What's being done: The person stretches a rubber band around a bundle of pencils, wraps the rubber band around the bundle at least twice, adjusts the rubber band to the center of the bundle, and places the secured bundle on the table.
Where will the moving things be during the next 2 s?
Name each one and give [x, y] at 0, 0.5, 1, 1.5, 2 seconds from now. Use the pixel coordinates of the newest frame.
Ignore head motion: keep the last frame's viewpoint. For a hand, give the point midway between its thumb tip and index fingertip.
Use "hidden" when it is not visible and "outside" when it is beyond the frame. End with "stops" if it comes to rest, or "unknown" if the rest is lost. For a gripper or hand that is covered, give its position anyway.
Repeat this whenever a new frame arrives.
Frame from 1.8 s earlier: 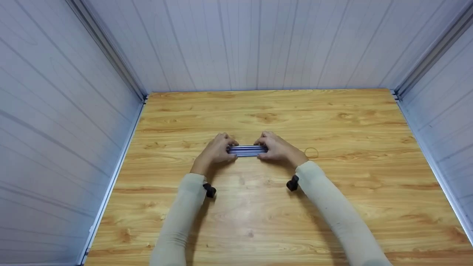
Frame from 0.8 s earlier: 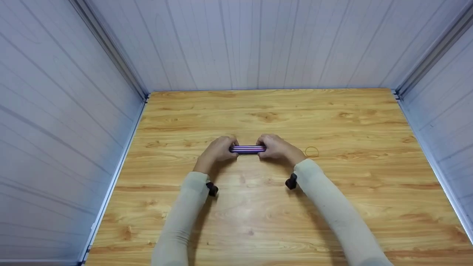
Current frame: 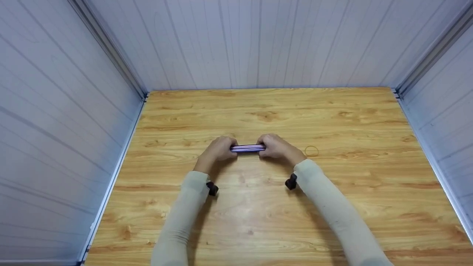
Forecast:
right hand: [257, 150] [257, 151] [258, 147] [255, 143] [257, 140]

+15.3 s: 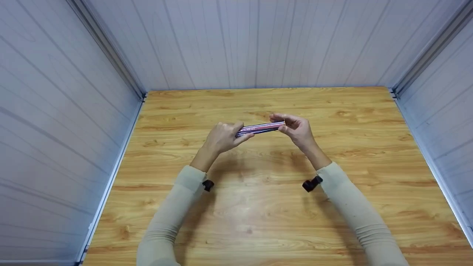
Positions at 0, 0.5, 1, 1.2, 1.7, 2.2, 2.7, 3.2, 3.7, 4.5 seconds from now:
bundle of pencils: [256, 129] [259, 133] [260, 137] [259, 140] [255, 131] [252, 123] [251, 114] [252, 113] [254, 116] [256, 129]
yellow rubber band: [282, 122] [277, 126] [274, 131] [275, 134] [271, 126] [269, 121] [266, 108] [273, 106] [280, 108] [279, 122]
left hand: [243, 134] [248, 135] [249, 138] [248, 142] [244, 136] [245, 129] [244, 124] [246, 124] [245, 125] [242, 132]
right hand: [273, 120] [266, 123] [267, 123] [268, 120] [265, 120] [259, 129] [265, 122] [283, 106] [285, 103] [274, 116]

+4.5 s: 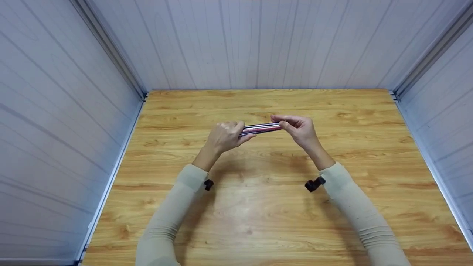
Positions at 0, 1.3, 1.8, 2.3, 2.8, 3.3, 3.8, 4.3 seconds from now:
bundle of pencils: [257, 129] [263, 133] stops
yellow rubber band: [280, 123] [277, 131] stops
left hand: [243, 132] [246, 136] [250, 136] [253, 131] stops
right hand: [274, 117] [274, 127] [275, 129] [280, 127] [278, 127] [275, 130] [279, 128] [275, 130]

